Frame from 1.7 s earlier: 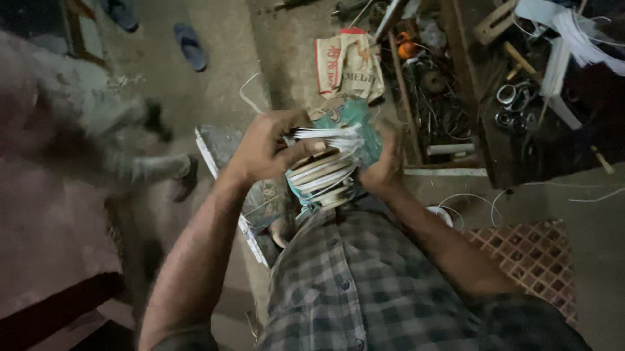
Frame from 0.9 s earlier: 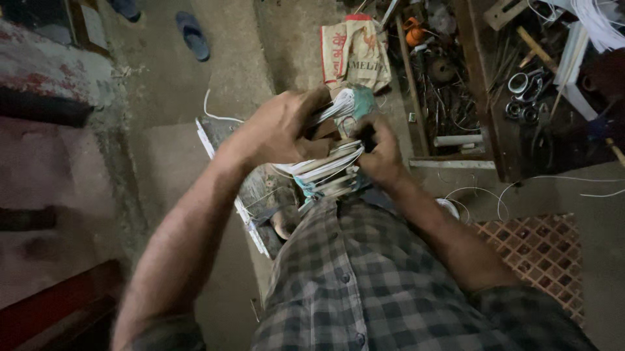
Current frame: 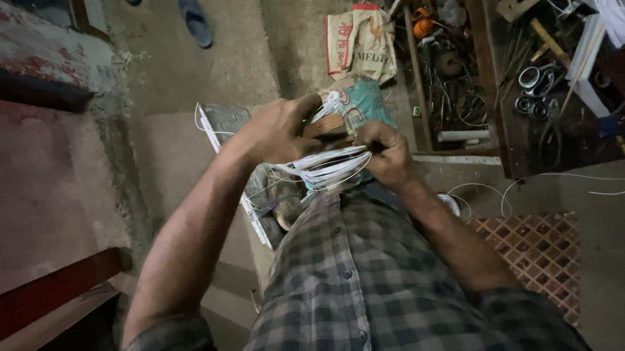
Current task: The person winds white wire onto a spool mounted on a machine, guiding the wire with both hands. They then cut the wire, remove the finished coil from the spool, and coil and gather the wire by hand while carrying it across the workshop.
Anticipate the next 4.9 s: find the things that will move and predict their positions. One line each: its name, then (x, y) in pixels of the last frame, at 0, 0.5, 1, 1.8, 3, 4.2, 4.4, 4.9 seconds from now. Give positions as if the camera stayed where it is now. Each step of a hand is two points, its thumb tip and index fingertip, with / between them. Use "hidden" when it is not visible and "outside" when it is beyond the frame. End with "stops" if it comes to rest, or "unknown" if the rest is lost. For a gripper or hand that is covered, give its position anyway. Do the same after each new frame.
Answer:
white wire coil: (327, 151) (328, 157) (332, 167) (319, 174) (325, 153) (332, 160) (338, 154) (324, 147)
wooden winding spool with slotted arm: (329, 144) (328, 143) (328, 146) (319, 164) (331, 128) (323, 133) (324, 139) (317, 149)
left hand: (318, 145)/(321, 106) (320, 145)/(316, 108) (315, 146)/(313, 114) (334, 138)/(320, 116) (360, 83)/(354, 44) (336, 114)/(325, 91) (333, 122)/(325, 85) (304, 142)/(292, 110)
right hand: (355, 154)/(368, 147) (349, 158)/(364, 139) (352, 166)/(364, 157) (344, 190)/(353, 184) (355, 170)/(354, 153) (367, 201)/(359, 194) (377, 197)/(371, 188) (373, 188)/(363, 181)

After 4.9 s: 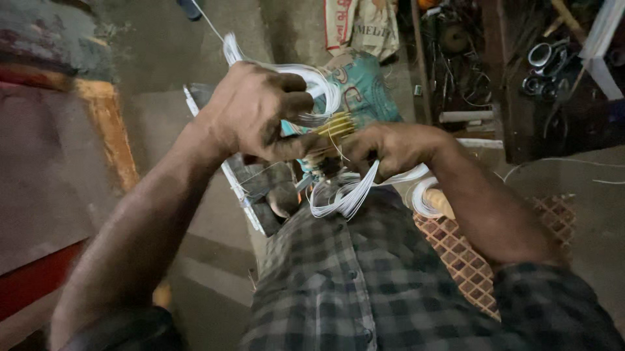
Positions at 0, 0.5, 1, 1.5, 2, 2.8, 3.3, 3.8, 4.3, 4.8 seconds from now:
white wire coil: (330, 146) (322, 147) (341, 152) (345, 170) (358, 168) (393, 177) (368, 188) (367, 190) (368, 196) (425, 221)
wooden winding spool with slotted arm: (322, 146) (251, 156) stops
left hand: (311, 144)/(297, 111) (307, 111)/(285, 93) (361, 116)/(330, 99) (368, 149)/(339, 132) (342, 151)/(316, 144) (422, 139)/(383, 124) (401, 162)/(370, 146) (412, 172)/(380, 155) (405, 184)/(382, 164) (428, 179)/(393, 167)
right hand: (378, 184)/(368, 177) (362, 180)/(359, 167) (365, 190)/(358, 179) (350, 193)/(337, 186) (335, 197)/(325, 196) (392, 195)/(392, 184) (375, 210)/(374, 201) (363, 209)/(359, 203) (361, 210)/(355, 205) (439, 240)/(449, 227)

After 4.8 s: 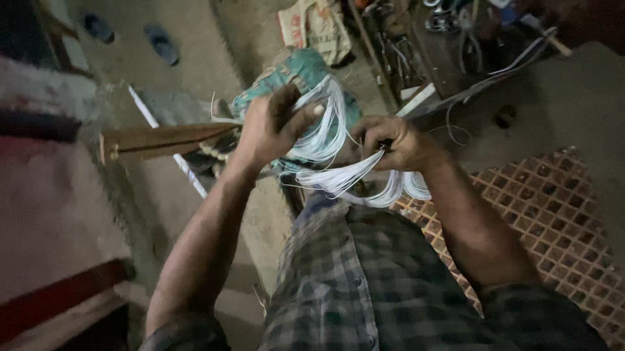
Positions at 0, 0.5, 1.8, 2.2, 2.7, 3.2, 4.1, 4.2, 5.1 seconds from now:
white wire coil: (340, 156) (374, 149) (330, 178) (356, 168) (410, 168) (417, 144) (384, 133) (380, 130) (367, 130)
left hand: (320, 111)/(295, 111) (371, 170)/(351, 105) (249, 150)/(245, 132) (279, 169)/(282, 160) (316, 194)/(315, 182) (358, 195)/(341, 178) (357, 206)/(338, 123) (360, 216)/(349, 134) (319, 211)/(301, 173)
right hand: (363, 174)/(370, 161) (372, 149)/(385, 133) (449, 184)/(445, 177) (464, 178)/(456, 174) (617, 119)/(575, 91) (362, 188)/(378, 135) (374, 135)/(408, 117) (378, 126)/(414, 111) (386, 172)/(430, 99)

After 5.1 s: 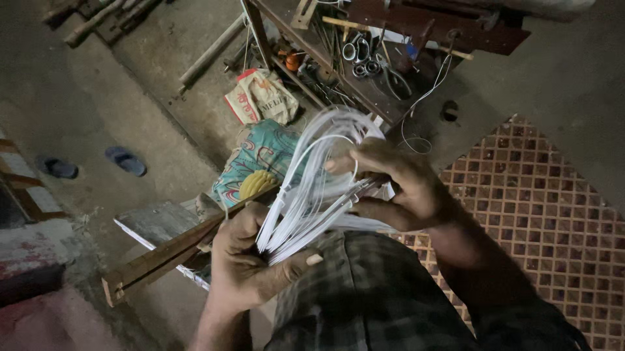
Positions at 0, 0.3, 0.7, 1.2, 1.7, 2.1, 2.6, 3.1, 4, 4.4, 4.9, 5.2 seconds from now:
white wire coil: (322, 185) (320, 197) (321, 188) (331, 193) (338, 193) (312, 154) (331, 193) (325, 210) (322, 207) (331, 199) (349, 179) (355, 173)
left hand: (310, 261)/(285, 236) (320, 263)/(308, 233) (321, 250)/(323, 211) (310, 231)/(323, 221) (294, 179)/(300, 176) (224, 123)/(236, 132) (242, 143)/(251, 133) (278, 179)/(262, 137) (261, 124)/(255, 121) (205, 194)/(229, 206) (294, 205)/(290, 170) (320, 185)/(298, 152)
right hand: (350, 209)/(354, 152) (338, 192)/(367, 110) (339, 182)/(365, 92) (346, 213)/(325, 119) (325, 161)/(333, 154) (350, 143)/(357, 140) (370, 183)/(379, 190) (358, 188)/(378, 190) (369, 188)/(384, 189) (377, 185)/(386, 193) (388, 178)/(393, 192) (401, 176)/(401, 190)

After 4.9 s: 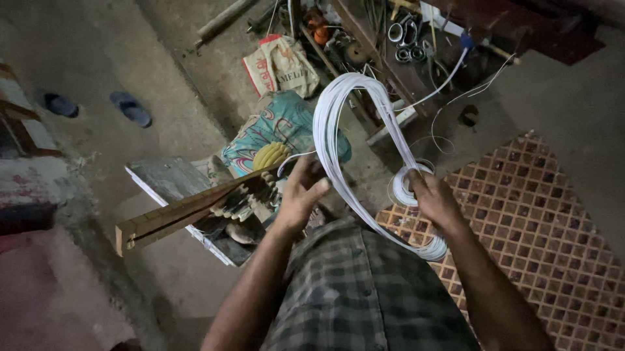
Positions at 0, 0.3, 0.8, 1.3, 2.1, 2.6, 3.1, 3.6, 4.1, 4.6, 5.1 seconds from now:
white wire coil: (371, 166) (384, 161) (394, 166) (386, 171) (373, 175) (392, 191) (405, 188) (508, 222) outside outside outside
left hand: (324, 183)/(320, 147) (354, 168)/(334, 129) (353, 153)/(352, 128) (344, 121)/(343, 98) (304, 122)/(318, 108) (336, 157)/(349, 136) (359, 142)/(365, 124) (492, 175)/(493, 156) outside outside outside
right hand: (412, 171)/(413, 186) (427, 172)/(422, 186) (437, 174)/(430, 188) (439, 175)/(438, 178) (403, 143)/(393, 150) (429, 133)/(413, 155) (451, 198)/(455, 199) (532, 214)/(542, 215) outside/(624, 260) outside outside

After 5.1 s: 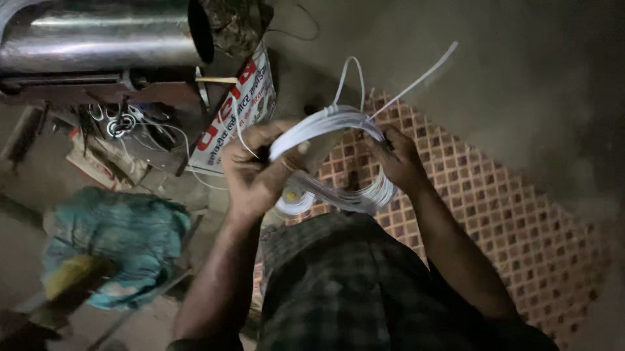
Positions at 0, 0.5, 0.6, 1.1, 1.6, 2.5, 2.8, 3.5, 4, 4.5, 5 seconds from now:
white wire coil: (334, 159) (354, 100) (351, 87) outside outside outside outside outside stops
left hand: (302, 153)/(298, 134) (333, 55)/(323, 47) (322, 38)/(313, 35) outside outside outside outside outside outside/(213, 9) (358, 112)/(363, 119) (386, 144)/(387, 148)
right hand: (371, 146)/(371, 140) (386, 79)/(385, 81) (375, 66)/(377, 66) outside outside outside outside outside outside (259, 11)/(251, 9) (259, 111)/(257, 116)

